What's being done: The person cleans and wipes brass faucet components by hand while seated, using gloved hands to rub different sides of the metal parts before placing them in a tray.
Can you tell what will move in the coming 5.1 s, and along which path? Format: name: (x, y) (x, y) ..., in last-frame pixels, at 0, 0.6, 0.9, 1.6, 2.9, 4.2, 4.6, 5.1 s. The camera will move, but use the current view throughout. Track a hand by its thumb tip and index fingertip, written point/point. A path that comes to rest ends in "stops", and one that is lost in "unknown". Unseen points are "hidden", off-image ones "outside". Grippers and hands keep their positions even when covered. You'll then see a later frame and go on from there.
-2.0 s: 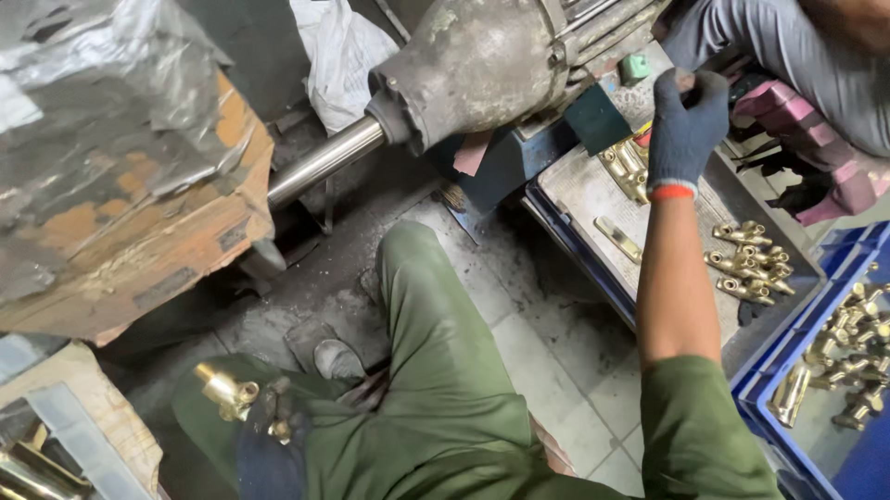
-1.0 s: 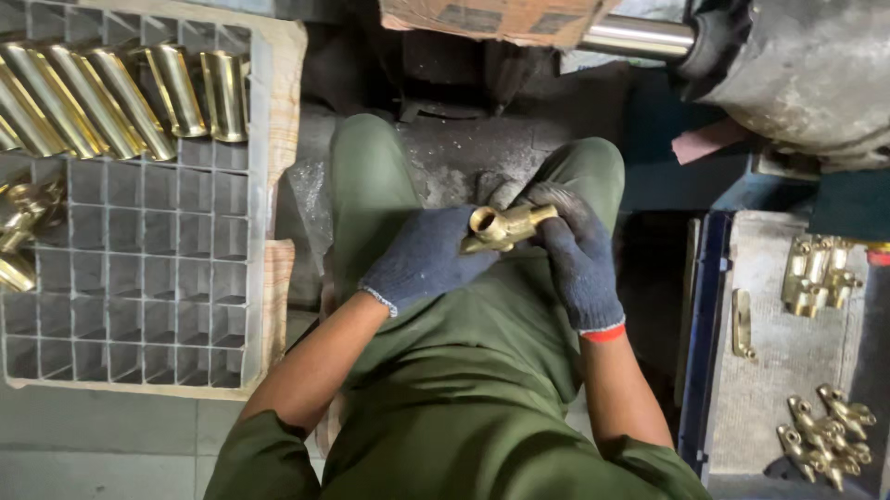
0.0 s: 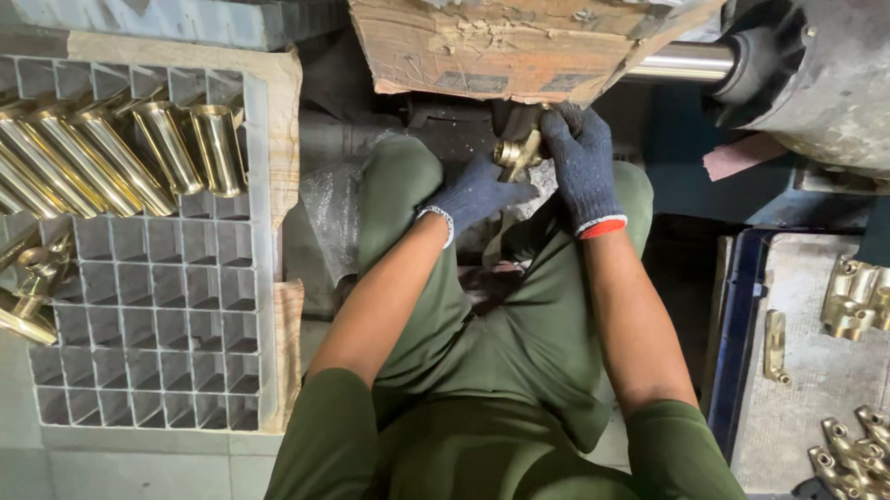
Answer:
brass faucet body: (523, 153) (530, 154) (534, 144) (498, 243) (488, 147) (490, 144) (489, 229) (503, 160)
left hand: (533, 195)/(518, 189) (560, 156)/(550, 169) (562, 152)/(563, 176) (457, 260)/(454, 209) (461, 140)/(452, 137) (465, 136)/(463, 140) (467, 253)/(448, 205) (472, 167)/(475, 135)
right hand: (547, 115)/(539, 113) (542, 143)/(545, 141) (534, 125)/(546, 130) (566, 255)/(545, 237) (541, 141)/(535, 151) (540, 134)/(531, 145) (561, 230)/(541, 218) (513, 162)/(500, 149)

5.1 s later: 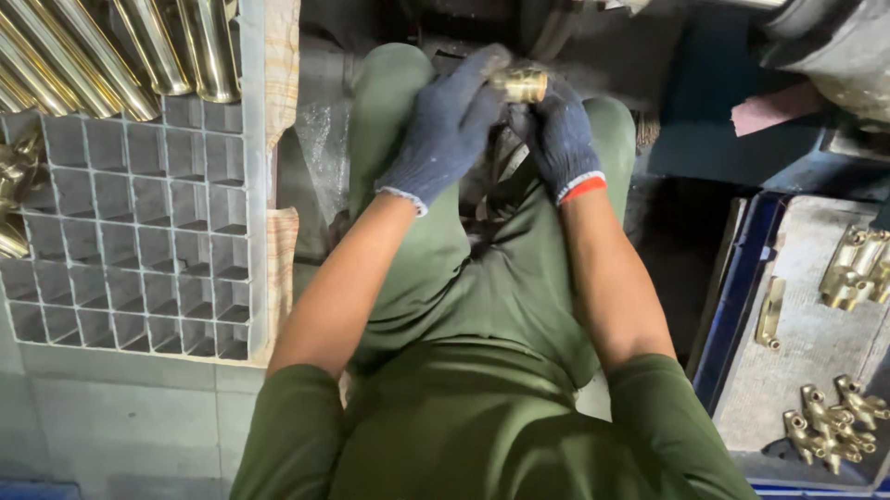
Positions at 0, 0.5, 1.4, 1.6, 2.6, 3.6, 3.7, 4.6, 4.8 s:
brass faucet body: (521, 86) (522, 77) (496, 140) (494, 196) (546, 66) (545, 145) (525, 158) (518, 71) (517, 73)
left hand: (492, 83)/(500, 46) (529, 15)/(525, 14) (456, 126)/(478, 118) (463, 168)/(504, 174) (544, 119)/(535, 115) (501, 155)/(491, 146) (492, 158)/(486, 134) (505, 12)/(500, 16) (503, 26)/(505, 13)
right hand: (528, 94)/(516, 78) (515, 112)/(505, 95) (503, 196)/(500, 214) (527, 229)/(528, 235) (583, 8)/(572, 22) (587, 148)/(590, 127) (585, 201)/(573, 166) (502, 121)/(498, 115) (509, 104)/(501, 104)

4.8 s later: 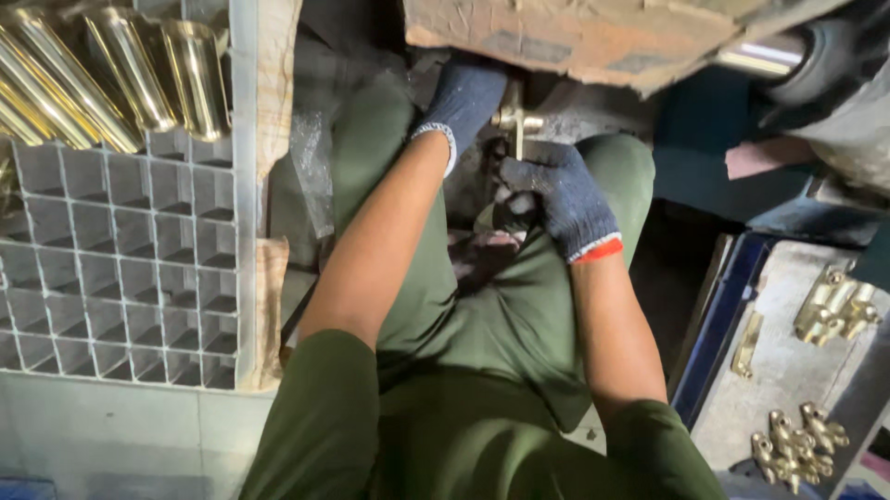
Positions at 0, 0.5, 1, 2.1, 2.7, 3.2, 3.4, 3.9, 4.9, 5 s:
brass faucet body: (517, 121) (519, 161) (568, 125) (552, 166) (522, 128) (521, 142) (533, 216) (528, 120) (531, 134) (534, 136)
left hand: (504, 65)/(507, 51) (484, 117)/(485, 122) (512, 113)/(514, 126) (502, 134)/(511, 144) (504, 90)/(524, 107) (492, 101)/(503, 112) (491, 159)/(505, 161) (505, 78)/(520, 98) (521, 109)/(532, 126) (534, 112)/(541, 126)
right hand: (509, 168)/(501, 164) (544, 205)/(532, 192) (589, 151)/(594, 118) (582, 186)/(581, 184) (511, 153)/(519, 133) (520, 166)/(533, 146) (532, 280)/(544, 242) (518, 147)/(532, 133) (519, 174)/(538, 180) (524, 164)/(537, 178)

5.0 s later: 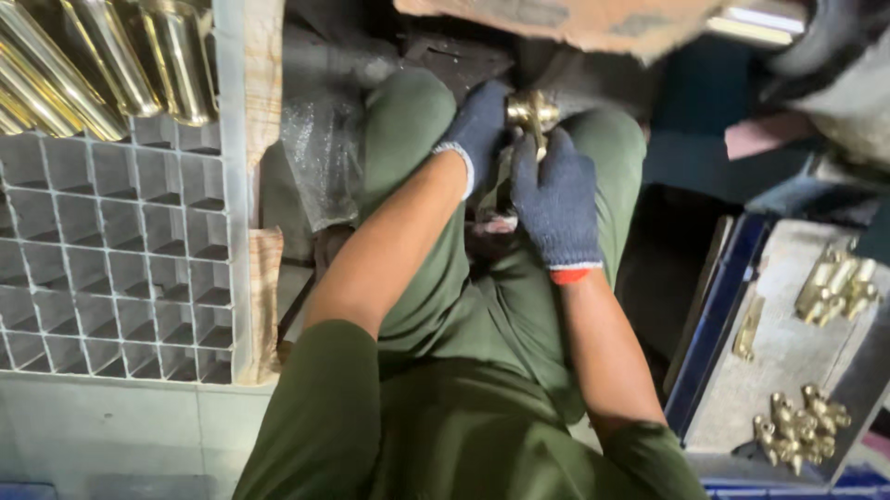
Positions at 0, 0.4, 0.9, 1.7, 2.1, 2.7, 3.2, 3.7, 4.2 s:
brass faucet body: (531, 112) (522, 95) (557, 191) (560, 83) (570, 89) (559, 86) (551, 203) (562, 246) (566, 229)
left hand: (531, 91)/(537, 106) (492, 64)/(508, 80) (494, 164)/(507, 152) (518, 54)/(522, 68) (510, 75)/(518, 73) (495, 66)/(496, 81) (481, 182)/(497, 161) (504, 241)/(520, 200) (505, 249)/(511, 206)
right hand: (523, 137)/(535, 152) (523, 95)/(538, 115) (583, 223)/(591, 193) (609, 80)/(599, 93) (604, 95)/(605, 94) (605, 93)/(608, 98) (573, 236)/(588, 207) (575, 272)/(610, 238) (592, 243)/(614, 207)

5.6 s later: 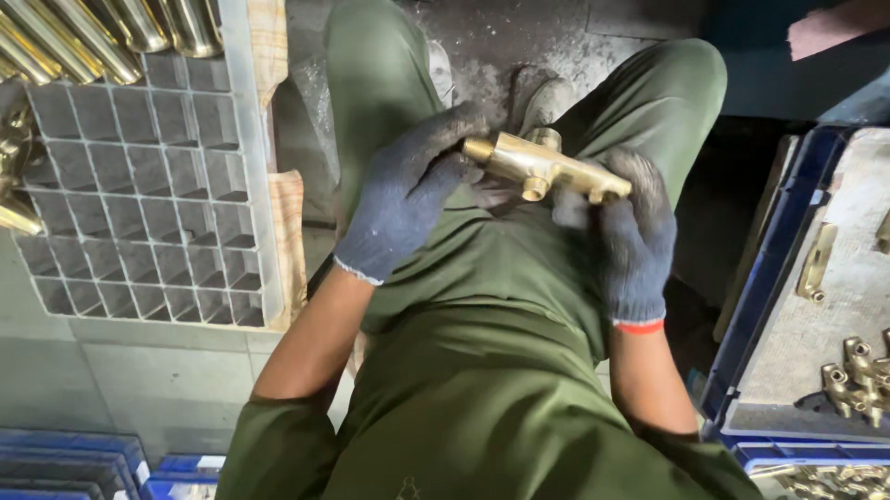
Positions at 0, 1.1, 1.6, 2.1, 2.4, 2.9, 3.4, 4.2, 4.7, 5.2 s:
brass faucet body: (545, 167) (563, 27) (581, 31) (521, 188) (536, 210) (538, 180) (557, 46) (559, 24) (540, 174) (553, 190)
left hand: (461, 165)/(469, 126) (526, 62)/(533, 83) (558, 58)/(558, 90) (439, 186)/(443, 154) (467, 238)/(465, 203) (455, 172)/(466, 130) (502, 21)/(518, 26) (528, 19)/(551, 29) (472, 135)/(495, 98) (491, 144)/(507, 108)

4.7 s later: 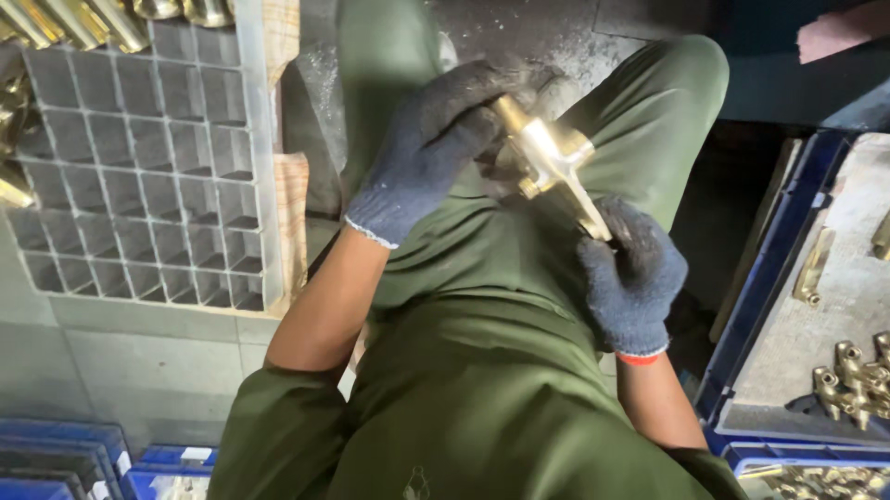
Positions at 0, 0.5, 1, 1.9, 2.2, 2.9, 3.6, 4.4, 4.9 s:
brass faucet body: (551, 161) (564, 176) (574, 50) (574, 60) (564, 146) (565, 186) (617, 96) (579, 58) (567, 154)
left hand: (488, 118)/(511, 82) (507, 125)/(524, 91) (543, 22)/(564, 33) (524, 37)/(537, 25) (486, 114)/(500, 72) (500, 153)/(500, 121) (536, 70)/(552, 57) (514, 45)/(531, 24) (477, 133)/(490, 103)
right hand: (590, 234)/(604, 207) (595, 247)/(612, 216) (587, 79)/(599, 74) (602, 95)/(613, 78) (619, 202)/(630, 166) (658, 232)/(607, 198) (652, 117)/(661, 88) (644, 60)/(638, 61) (645, 179)/(648, 144)

